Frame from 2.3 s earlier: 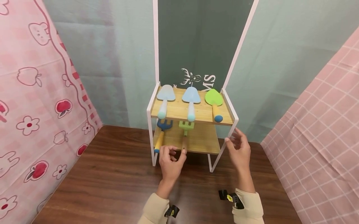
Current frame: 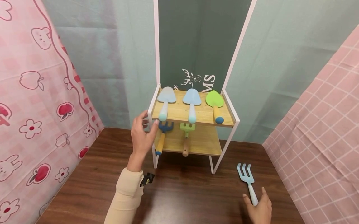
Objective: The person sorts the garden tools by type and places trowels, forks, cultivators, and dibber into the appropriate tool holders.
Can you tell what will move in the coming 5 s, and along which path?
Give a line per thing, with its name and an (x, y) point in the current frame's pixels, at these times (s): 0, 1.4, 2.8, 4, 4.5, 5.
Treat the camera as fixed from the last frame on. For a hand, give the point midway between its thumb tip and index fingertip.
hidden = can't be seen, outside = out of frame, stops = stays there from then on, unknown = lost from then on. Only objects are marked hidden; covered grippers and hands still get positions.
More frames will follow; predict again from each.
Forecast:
light blue garden hand rake: (249, 184) hidden (252, 182) hidden (250, 180) (238, 178)

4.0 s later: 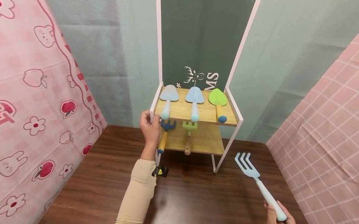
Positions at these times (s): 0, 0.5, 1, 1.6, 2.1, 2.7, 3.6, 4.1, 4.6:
light blue garden hand rake: hidden (252, 181) (240, 179) (233, 174) (224, 164) (220, 154) (215, 144) (214, 142) hidden

